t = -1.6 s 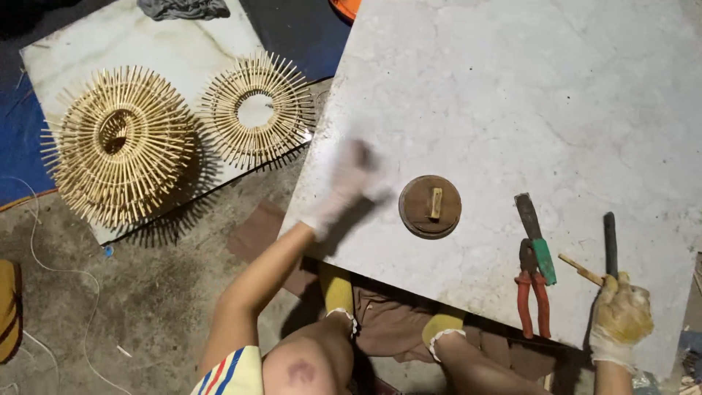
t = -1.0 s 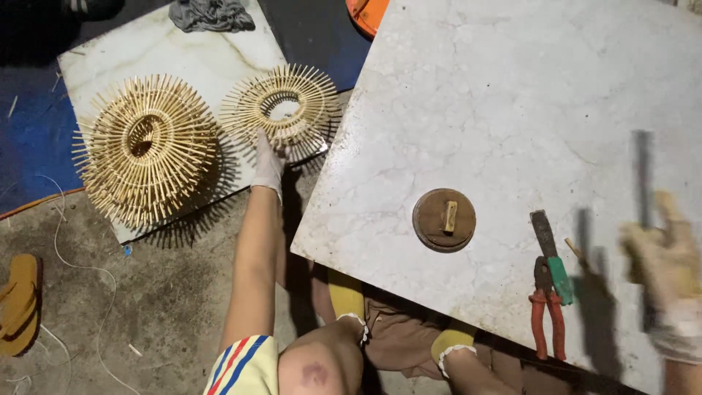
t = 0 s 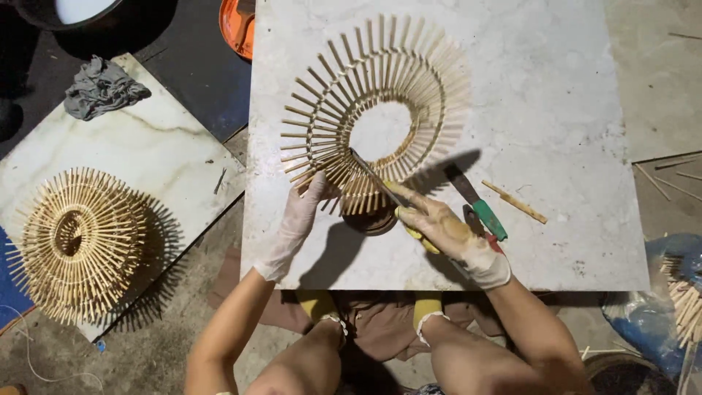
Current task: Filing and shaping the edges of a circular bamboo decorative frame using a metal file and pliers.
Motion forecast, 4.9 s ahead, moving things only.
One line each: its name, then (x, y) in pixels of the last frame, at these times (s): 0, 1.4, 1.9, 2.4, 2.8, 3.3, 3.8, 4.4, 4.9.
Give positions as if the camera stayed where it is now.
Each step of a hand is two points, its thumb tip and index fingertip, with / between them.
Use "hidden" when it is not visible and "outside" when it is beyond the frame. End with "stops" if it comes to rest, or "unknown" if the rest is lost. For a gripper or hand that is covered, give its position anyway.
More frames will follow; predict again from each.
circular spoked bamboo frame: (378, 127) (382, 104) (358, 116) (370, 115) (395, 122) (353, 114) (371, 130) stops
long flat metal file: (404, 204) (398, 165) (393, 193) (388, 193) (426, 180) (418, 182) (388, 201) (398, 202) (414, 188)
left hand: (321, 175)/(330, 173) (337, 173)/(322, 134) (302, 167)/(314, 158) (314, 170)/(323, 166) (313, 194)/(247, 133) (292, 154)/(301, 149) (307, 169)/(319, 166) (329, 187)/(319, 155) (318, 175)/(323, 166)
right hand: (423, 213)/(395, 185) (402, 176)/(399, 145) (413, 178)/(404, 150) (399, 186)/(393, 184) (426, 180)/(417, 146) (411, 184)/(402, 159) (408, 182)/(397, 158) (387, 201)/(384, 163) (413, 183)/(394, 161)

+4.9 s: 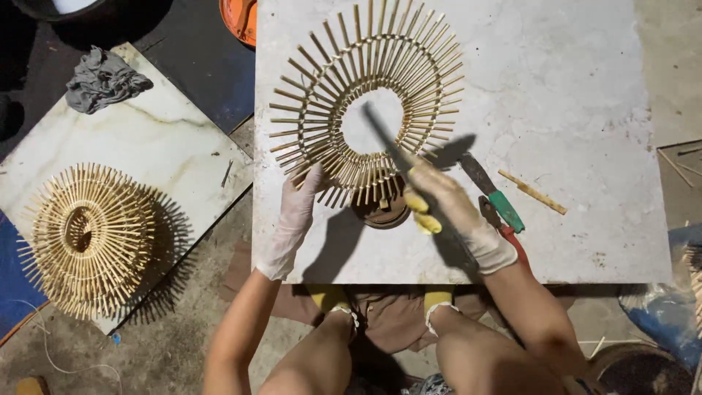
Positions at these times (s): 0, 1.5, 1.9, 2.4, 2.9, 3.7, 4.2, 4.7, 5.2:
circular spoked bamboo frame: (371, 116) (371, 121) (378, 124) (376, 122) (375, 122) (404, 116) (358, 106) (374, 118) (370, 123)
long flat metal file: (415, 178) (422, 180) (406, 198) (414, 204) (444, 172) (432, 190) (439, 160) (422, 185) (413, 204)
left hand: (317, 168)/(322, 159) (324, 169)/(328, 160) (326, 167)/(332, 161) (318, 166)/(323, 157) (317, 162)/(317, 152) (339, 182)/(329, 144) (316, 165)/(322, 155) (325, 171)/(334, 166) (318, 171)/(325, 161)
right hand: (413, 173)/(394, 151) (423, 179)/(409, 154) (427, 179)/(413, 157) (415, 196)/(406, 166) (422, 206)/(404, 179) (428, 181)/(406, 155) (426, 174)/(411, 149) (422, 179)/(403, 162) (428, 182)/(412, 161)

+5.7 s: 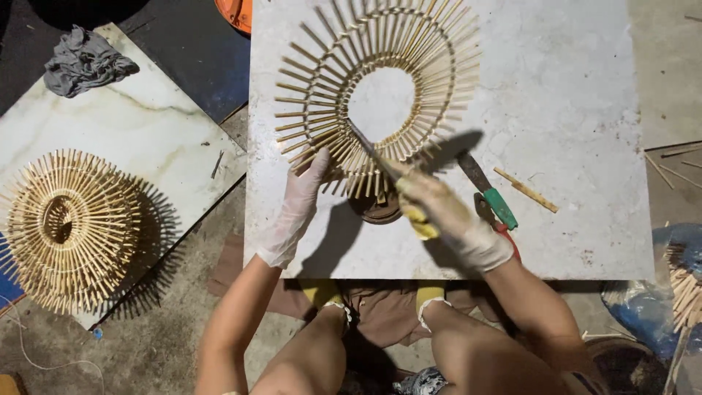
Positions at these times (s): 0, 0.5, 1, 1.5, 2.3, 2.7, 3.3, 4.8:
circular spoked bamboo frame: (380, 101) (328, 94) (324, 160) (349, 211) (346, 204) (350, 204) (350, 205) (357, 208)
long flat metal file: (403, 189) (416, 221) (453, 195) (533, 179) (518, 178) stops
round wooden disc with handle: (378, 196) (378, 196) (416, 107) (416, 98) stops
left hand: (322, 155)/(329, 147) (282, 154)/(285, 140) (285, 213)/(289, 188) (307, 274)/(322, 238) (383, 235)/(385, 188) (356, 203)/(339, 164) (381, 236)/(380, 182) (321, 168)/(312, 148)
right hand: (415, 181)/(405, 170) (407, 212)/(395, 200) (441, 188)/(443, 165) (525, 178)/(556, 160) (404, 273)/(393, 285) (464, 184)/(448, 199) (405, 266)/(399, 285) (520, 200)/(520, 184)

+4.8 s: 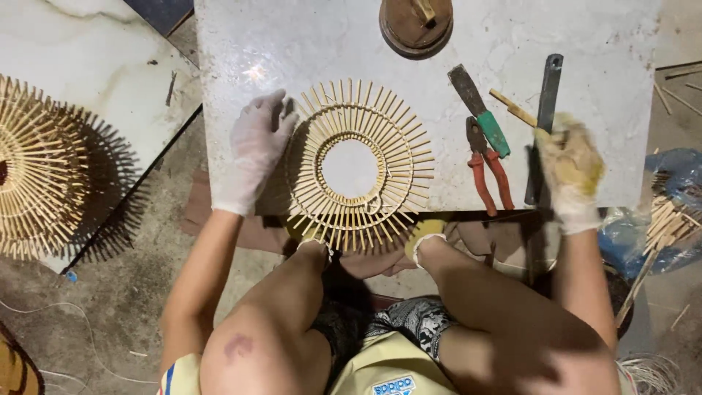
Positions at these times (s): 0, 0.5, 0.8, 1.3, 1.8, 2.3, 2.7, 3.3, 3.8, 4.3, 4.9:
circular spoked bamboo frame: (350, 167) (350, 167) (350, 167) (351, 163) (352, 174) (392, 149) (403, 193) (333, 70) (364, 78) (383, 91) (383, 78)
long flat metal file: (543, 129) (542, 127) (565, 130) (512, 177) (495, 165) (511, 149) (499, 122) (439, 174) (429, 205) (452, 153) (408, 168)
left hand: (303, 117)/(289, 91) (310, 121)/(298, 103) (296, 114)/(277, 83) (368, 199)/(369, 176) (366, 213)/(363, 192) (318, 147)/(337, 139) (316, 126)/(343, 125) (263, 134)/(276, 122) (292, 143)/(300, 129) (306, 156)/(313, 138) (311, 147)/(305, 126)
right hand: (531, 149)/(532, 129) (535, 132)/(559, 115) (559, 138)/(547, 133) (491, 167)/(479, 164) (475, 163)/(461, 160) (502, 154)/(470, 132) (471, 133)/(453, 127) (435, 164)/(422, 122) (411, 170)/(395, 141) (450, 134)/(427, 114) (382, 175)/(386, 116)

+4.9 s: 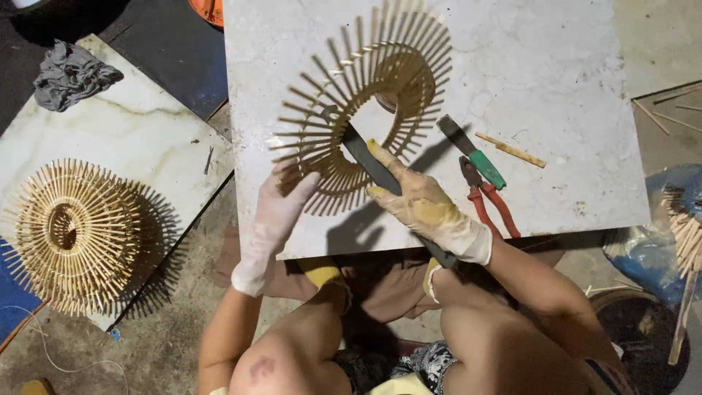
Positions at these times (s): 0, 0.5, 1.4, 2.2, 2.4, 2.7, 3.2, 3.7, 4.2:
circular spoked bamboo frame: (367, 115) (347, 111) (356, 119) (327, 121) (347, 133) (358, 192) (350, 196) (345, 198) (351, 199)
long flat metal file: (389, 184) (429, 198) (429, 170) (526, 161) (544, 176) (538, 167) (525, 167) stops
left hand: (311, 175)/(308, 159) (308, 173)/(311, 162) (307, 174)/(313, 162) (271, 174)/(278, 160) (298, 204)/(298, 175) (317, 246)/(336, 219) (367, 231)/(372, 186) (374, 203)/(367, 161) (334, 228)/(306, 193)
right hand: (372, 195)/(374, 145) (400, 185)/(388, 154) (417, 170)/(407, 145) (513, 151)/(519, 128) (531, 165)/(560, 145) (530, 166)/(559, 142) (439, 237)/(420, 257) (418, 220)/(416, 239) (344, 174)/(369, 171)

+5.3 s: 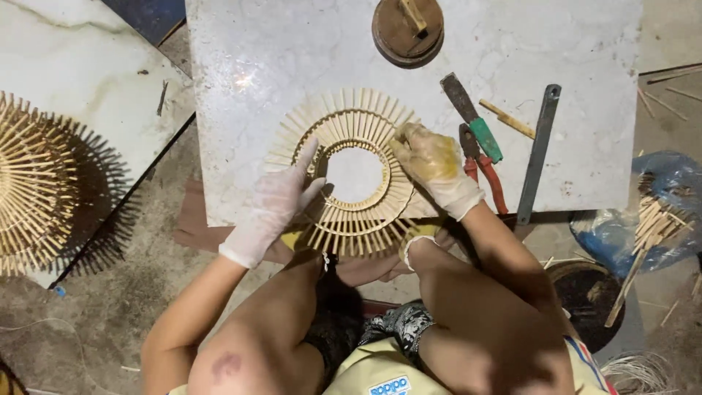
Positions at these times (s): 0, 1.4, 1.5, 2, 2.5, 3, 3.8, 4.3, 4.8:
circular spoked bamboo frame: (354, 173) (282, 127) (316, 144) (370, 149) (363, 153) (354, 152) (331, 154) (320, 157) (320, 157)
long flat metal file: (539, 154) (539, 154) (539, 154) (539, 154) (539, 154) (539, 154) (562, 158) (451, 190) (438, 170)
round wooden disc with handle: (408, 31) (370, 148) (362, 155) (362, 155) (369, 157) (355, 152) (332, 153) (324, 157) (323, 157)
left hand: (320, 183)/(309, 138) (226, 129)/(223, 117) (271, 136)/(268, 123) (340, 135)/(336, 121) (375, 166)/(359, 138) (359, 161)/(348, 142) (343, 164)/(323, 142) (349, 181)/(332, 127) (353, 192)/(343, 132)
right hand: (388, 143)/(396, 140) (382, 142)/(382, 136) (428, 103)/(408, 117) (443, 140)/(450, 120) (383, 131)/(419, 66) (453, 122)/(484, 91) (561, 133)/(562, 123) (424, 167)/(419, 134) (416, 145)/(415, 119)

